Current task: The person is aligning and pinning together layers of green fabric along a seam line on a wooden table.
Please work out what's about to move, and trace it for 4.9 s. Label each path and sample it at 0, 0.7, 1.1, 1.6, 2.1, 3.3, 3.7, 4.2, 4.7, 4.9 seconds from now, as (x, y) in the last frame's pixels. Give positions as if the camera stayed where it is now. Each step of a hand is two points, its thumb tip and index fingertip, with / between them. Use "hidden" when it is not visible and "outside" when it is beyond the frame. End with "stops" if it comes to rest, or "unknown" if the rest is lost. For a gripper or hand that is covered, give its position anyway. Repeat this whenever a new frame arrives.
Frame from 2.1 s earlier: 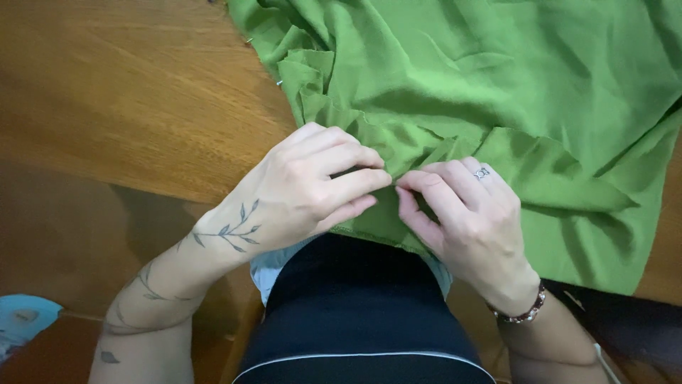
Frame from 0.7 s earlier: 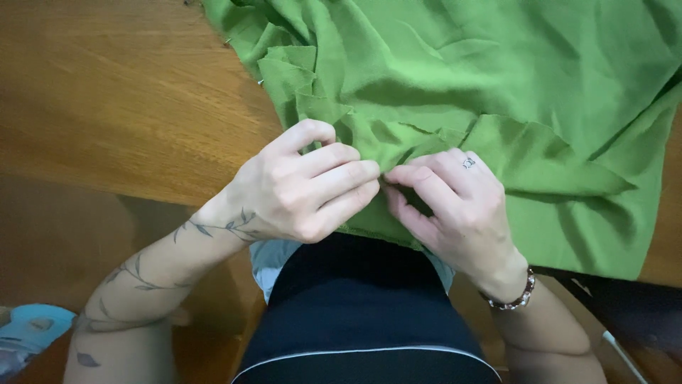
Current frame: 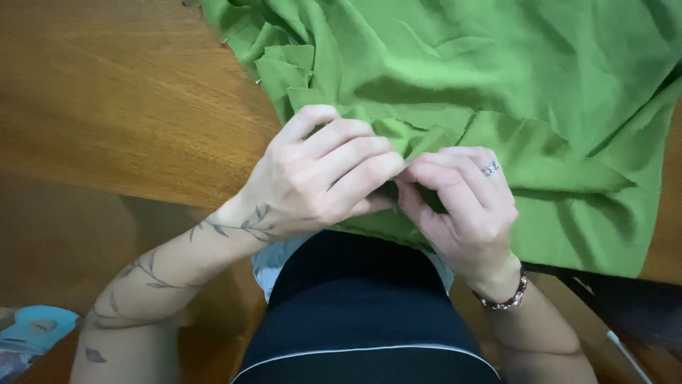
large green fabric panel: (464, 80) (475, 74) (481, 75) (486, 71) (478, 69) (430, 23) (476, 16) (478, 50) (487, 52) (486, 52)
long green fabric strip: (511, 149) (531, 144) (540, 146) (548, 141) (545, 136) (516, 146) (511, 169) (545, 155) (542, 161) (541, 159)
sewing pin with pale head: hidden hidden hidden hidden hidden hidden hidden (420, 198) (410, 208) (407, 212)
left hand: (407, 186)/(393, 159) (397, 161)/(407, 167) (396, 169)/(410, 171) (396, 173)/(409, 173) (387, 180)/(405, 177) (379, 177)/(395, 190) (389, 181)/(403, 191) (386, 188)/(399, 195) (389, 185)/(401, 195) (392, 188)/(399, 197)
right hand: (400, 168)/(411, 172) (420, 172)/(434, 184) (430, 171)/(443, 180) (424, 182)/(445, 169) (424, 191)/(443, 183) outside (476, 93)/(453, 107) (449, 206)/(491, 218) (414, 221)/(428, 223) (408, 238)/(435, 257)

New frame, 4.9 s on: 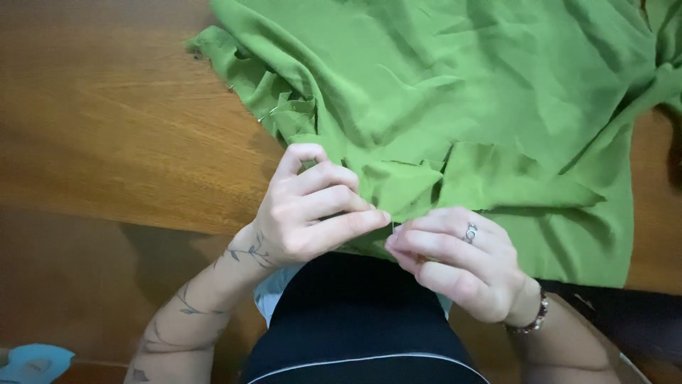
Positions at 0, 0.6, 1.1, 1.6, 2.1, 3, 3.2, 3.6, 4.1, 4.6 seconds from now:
large green fabric panel: (448, 91) (451, 99) (456, 100) (456, 102) (454, 102) (465, 101) (476, 101) (486, 98) (484, 95) (476, 95)
long green fabric strip: (501, 176) (504, 182) (508, 183) (507, 183) (505, 182) (513, 161) (518, 160) (526, 159) (514, 154) (496, 156)
left hand: (377, 206)/(385, 214) (380, 221)/(381, 225) (378, 227)/(384, 225) (379, 228)/(383, 222) (383, 229)/(382, 222) (397, 202)/(393, 197) (398, 182)/(404, 174) (447, 175)/(459, 181) (445, 200)/(446, 190) (431, 203)/(445, 183)
right hand: (396, 252)/(420, 267) (406, 259)/(459, 288) (401, 253)/(447, 279) (396, 255)/(421, 273) (389, 245)/(423, 274) (464, 191)/(467, 192) (484, 183)/(486, 188) (495, 183)/(501, 184) (489, 188)/(477, 175) (493, 179)/(487, 177)

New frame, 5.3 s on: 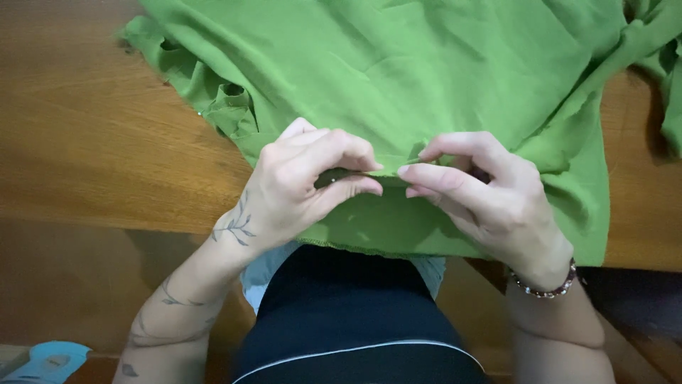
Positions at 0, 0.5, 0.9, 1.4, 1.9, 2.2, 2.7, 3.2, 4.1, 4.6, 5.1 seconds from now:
large green fabric panel: (413, 73) (412, 74) (412, 74) (412, 75) (415, 76) (411, 71) (384, 69) (341, 58) (375, 65) (414, 74) (433, 70)
long green fabric strip: (437, 155) (432, 154) (432, 151) (438, 149) (438, 146) (442, 139) (453, 157) (431, 156) (490, 173) (493, 166) (511, 174)
left hand: (384, 186)/(369, 169) (377, 192)/(391, 171) (378, 190)/(389, 169) (426, 212)/(422, 138) (406, 169)/(412, 162) (409, 178)/(407, 173) (409, 180)/(395, 190) (386, 165)/(383, 186) (397, 186)/(396, 199) (404, 192)/(403, 197) (412, 194)/(415, 204)
right hand: (413, 184)/(406, 169) (404, 192)/(407, 167) (411, 184)/(412, 165) (413, 178)/(419, 166) (416, 177)/(428, 167) (417, 182)/(428, 167) unknown

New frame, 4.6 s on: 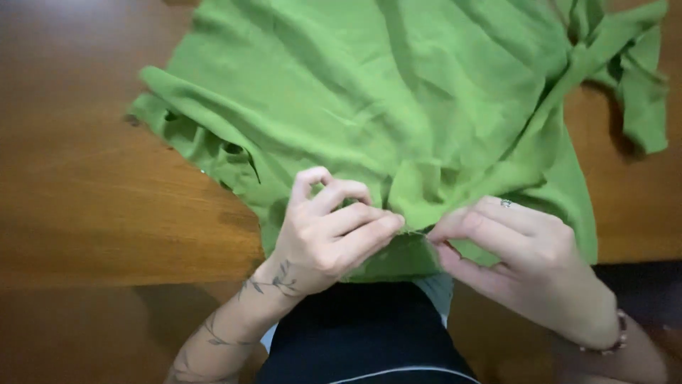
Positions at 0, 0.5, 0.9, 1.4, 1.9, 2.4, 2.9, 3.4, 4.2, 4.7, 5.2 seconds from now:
large green fabric panel: (389, 117) (404, 113) (404, 114) (407, 115) (409, 117) (411, 118) (418, 116) (424, 112) (426, 111) (428, 110) (415, 109)
long green fabric strip: (469, 187) (485, 191) (483, 191) (485, 192) (487, 192) (490, 186) (494, 170) (508, 167) (514, 170) (515, 143) (501, 149)
sewing pin with blue head: (419, 234) (421, 237) (421, 239) (416, 237) (412, 232) (413, 233) (407, 224) (404, 226) (406, 230) (407, 234) (398, 225)
left hand: (395, 218)/(395, 223) (403, 220)/(407, 227) (402, 224)/(406, 233) (400, 214)/(402, 234) (408, 220)/(407, 235) (409, 224)/(416, 219) (401, 216)/(408, 211) (403, 219)/(408, 215) (404, 224)/(410, 218) (405, 226)/(409, 218) (394, 211)/(401, 212)
right hand: (431, 242)/(436, 244) (432, 240)/(457, 253) (433, 241)/(455, 255) (418, 244)/(446, 267) (410, 238)/(440, 266) (418, 248)/(470, 229) (434, 205)/(433, 202) (436, 207)/(435, 202) (441, 209)/(431, 221) (450, 225)/(507, 164) (498, 178)/(502, 144)

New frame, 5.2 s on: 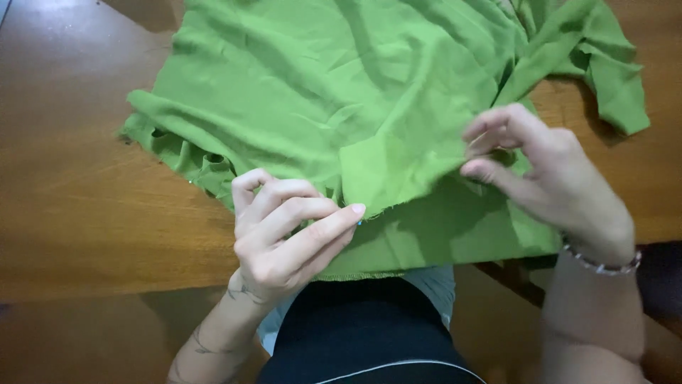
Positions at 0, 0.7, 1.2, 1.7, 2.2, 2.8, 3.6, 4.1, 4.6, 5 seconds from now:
large green fabric panel: (364, 112) (359, 112) (350, 113) (340, 107) (346, 110) stops
long green fabric strip: (458, 144) (440, 172) (424, 141) (401, 137) (413, 125) (415, 126) (422, 129) (426, 129) stops
sewing pin with blue head: (359, 221) (357, 225) (353, 227) (341, 215) stops
left hand: (355, 208)/(360, 208) (354, 215)/(359, 215) (346, 214)/(356, 216) (337, 202)/(347, 205) stops
right hand: (468, 172)/(469, 139) (419, 153)/(425, 165) (432, 149)/(418, 114) (377, 170)/(379, 104) (375, 183)/(369, 176) (367, 185)/(371, 173) (378, 208)/(374, 194) (380, 203)/(385, 212) (362, 217)/(376, 207) (377, 204)/(379, 200)

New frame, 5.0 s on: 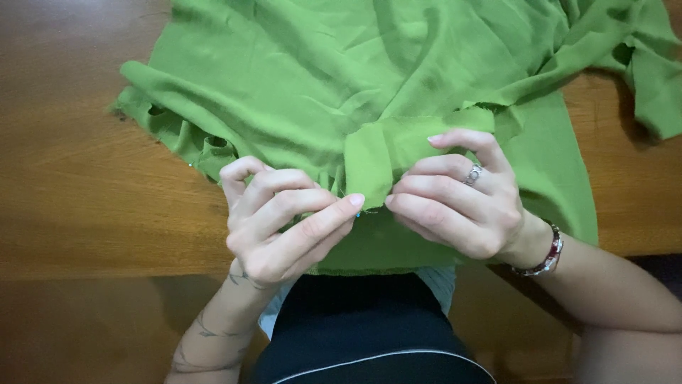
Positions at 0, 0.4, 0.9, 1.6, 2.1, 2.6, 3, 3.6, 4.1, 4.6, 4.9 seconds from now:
large green fabric panel: (368, 100) (365, 99) (363, 100) (367, 103) (349, 92) (314, 121) (309, 107) (361, 107) (379, 93) (386, 95) (391, 96)
long green fabric strip: (460, 122) (458, 119) (462, 124) (475, 128) (487, 107) (471, 127) (544, 65) (490, 120) (487, 116) (495, 119) (499, 122)
silver sewing pin: hidden hidden hidden hidden hidden hidden hidden hidden (425, 213) (413, 219) (413, 220)
left hand: (350, 200)/(359, 198) (352, 203)/(360, 204) (350, 181)/(354, 200) (398, 185)/(395, 153) (386, 198)/(383, 195) (393, 208)/(381, 208) (356, 185)/(379, 193) (394, 205)/(388, 197) (396, 201)/(391, 200) (403, 198)/(404, 202) (406, 208)/(399, 214)
right hand: (393, 203)/(394, 198) (401, 186)/(396, 182) (392, 189)/(393, 188) (409, 194)/(423, 190) (404, 212)/(403, 189) outside outside outside (437, 227)/(459, 227) (417, 226)/(453, 254) (416, 228)/(450, 256)

